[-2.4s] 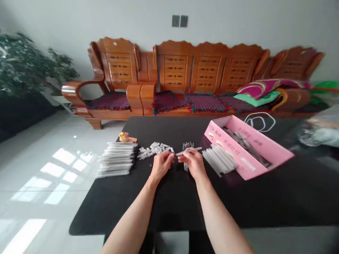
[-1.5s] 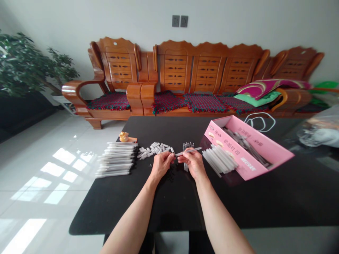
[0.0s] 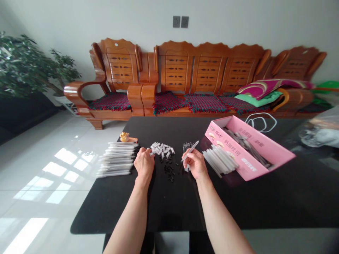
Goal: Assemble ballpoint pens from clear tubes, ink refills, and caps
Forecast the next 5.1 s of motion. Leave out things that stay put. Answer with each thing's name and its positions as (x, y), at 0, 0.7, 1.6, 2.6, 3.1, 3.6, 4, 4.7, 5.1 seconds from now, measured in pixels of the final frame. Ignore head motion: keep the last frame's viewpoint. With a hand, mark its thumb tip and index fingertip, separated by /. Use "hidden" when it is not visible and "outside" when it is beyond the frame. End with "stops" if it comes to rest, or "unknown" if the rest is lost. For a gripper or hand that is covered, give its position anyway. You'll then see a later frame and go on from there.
clear pen tube: (191, 150) (180, 151) (173, 159) (170, 157) (131, 145) (122, 146) (122, 145) hidden hidden
small translucent pen cap: (148, 151) (158, 147) (161, 149) (164, 152) hidden hidden hidden hidden hidden
left hand: (153, 154)/(152, 153) (160, 149)/(161, 149) (162, 147)/(161, 151) (164, 148)/(163, 150) (116, 141)/(114, 142) (105, 144)/(105, 145) (151, 148)/(153, 147) (155, 150)/(158, 149) (156, 151)/(159, 150)
right hand: (188, 154)/(188, 153) (183, 156)/(177, 156) (173, 161)/(170, 162) (176, 159)/(172, 165) (184, 153)/(179, 153) (183, 153)/(178, 155) (197, 154)/(195, 154) (207, 163)/(209, 163) (202, 160)/(205, 160)

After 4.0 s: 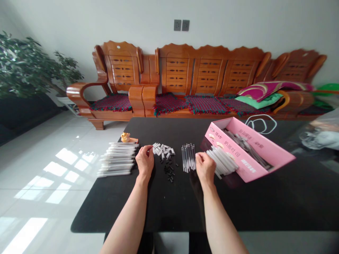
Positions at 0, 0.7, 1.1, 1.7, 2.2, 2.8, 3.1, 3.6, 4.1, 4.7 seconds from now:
clear pen tube: hidden (205, 159) (201, 158) (200, 148) (196, 150) (195, 150) (194, 151) (194, 150) (202, 148) (201, 149)
thin ink refill: hidden hidden hidden hidden hidden (173, 155) (176, 155) (176, 150) (178, 151) (180, 153)
left hand: (152, 149)/(154, 148) (155, 151)/(158, 150) (156, 152)/(159, 151) (183, 167)/(183, 161) (186, 170)/(184, 164) (177, 166)/(173, 160) (176, 162)/(174, 163) (170, 158)/(171, 159) stops
right hand: (197, 155)/(196, 156) (207, 164)/(209, 164) (203, 161)/(205, 162) (200, 151)/(200, 152) (195, 152)/(195, 153) (194, 153)/(194, 154) (193, 153)/(193, 154) (193, 152)/(192, 154) (201, 148)/(200, 149) (200, 148)/(200, 149)

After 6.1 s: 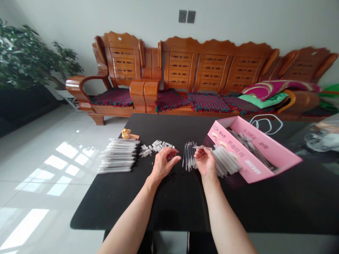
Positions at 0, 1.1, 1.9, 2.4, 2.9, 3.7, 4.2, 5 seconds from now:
clear pen tube: (203, 148) (192, 150) stops
right hand: (203, 148)/(201, 146) (191, 151)/(190, 149) stops

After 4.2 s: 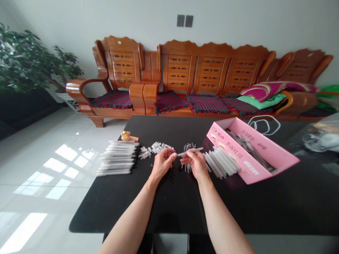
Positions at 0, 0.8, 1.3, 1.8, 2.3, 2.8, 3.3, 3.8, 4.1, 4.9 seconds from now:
clear pen tube: (190, 151) (190, 151) (190, 151) (190, 151) (193, 152) (192, 151) (189, 153) (176, 157) stops
small translucent pen cap: hidden hidden hidden hidden hidden (169, 153) (169, 149) (163, 147) (165, 149) (168, 150)
left hand: (177, 154)/(176, 154) (177, 154)/(176, 153) (178, 155)/(176, 158) (176, 155)/(175, 159) (167, 153)/(168, 154) (169, 156)/(171, 155) (170, 150)/(170, 146) (162, 146)/(162, 146) (166, 148)/(165, 148) (168, 149)/(168, 150)
right hand: (188, 152)/(188, 152) (187, 152)/(188, 152) (188, 152)/(188, 152) (188, 152)/(188, 152) (190, 151)/(191, 152) (190, 152)/(190, 152) (188, 154)/(187, 153) (178, 160)/(173, 156) (178, 160)/(173, 156) (179, 160)/(173, 160)

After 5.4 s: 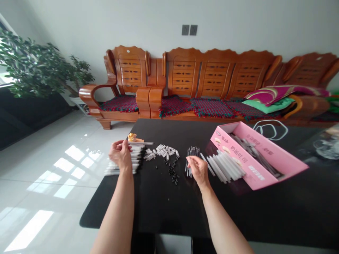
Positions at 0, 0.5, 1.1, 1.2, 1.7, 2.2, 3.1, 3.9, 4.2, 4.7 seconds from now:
clear pen tube: (139, 143) (135, 144) (130, 145) (130, 145) hidden hidden hidden hidden hidden hidden
clear pen tube: (208, 164) (208, 164) (208, 164) (207, 162) (204, 156) (198, 154) (208, 153) (208, 153) (197, 154) (202, 154)
thin ink refill: hidden hidden hidden hidden hidden (186, 160) (184, 150) (185, 156) (186, 159) hidden
right hand: (189, 158)/(187, 160) (189, 158)/(187, 161) (195, 157)/(192, 160) (203, 157)/(200, 159) (204, 158)/(204, 160) (200, 155)/(199, 158) (205, 153)/(207, 152) (206, 153)/(208, 152) (196, 155)/(197, 154) (201, 155)/(201, 153)

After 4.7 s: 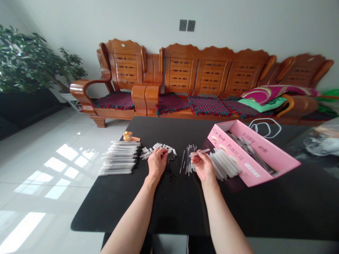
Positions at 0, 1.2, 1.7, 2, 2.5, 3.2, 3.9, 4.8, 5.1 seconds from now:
left hand: (166, 153)/(168, 152) (179, 157)/(176, 156) (181, 157)/(178, 157) (180, 157)/(178, 157) (180, 158)/(179, 152) (179, 156)/(178, 161) (180, 156)/(179, 155) (180, 157)/(179, 160) (161, 150)/(161, 146)
right hand: (199, 153)/(198, 151) (192, 155)/(193, 153) stops

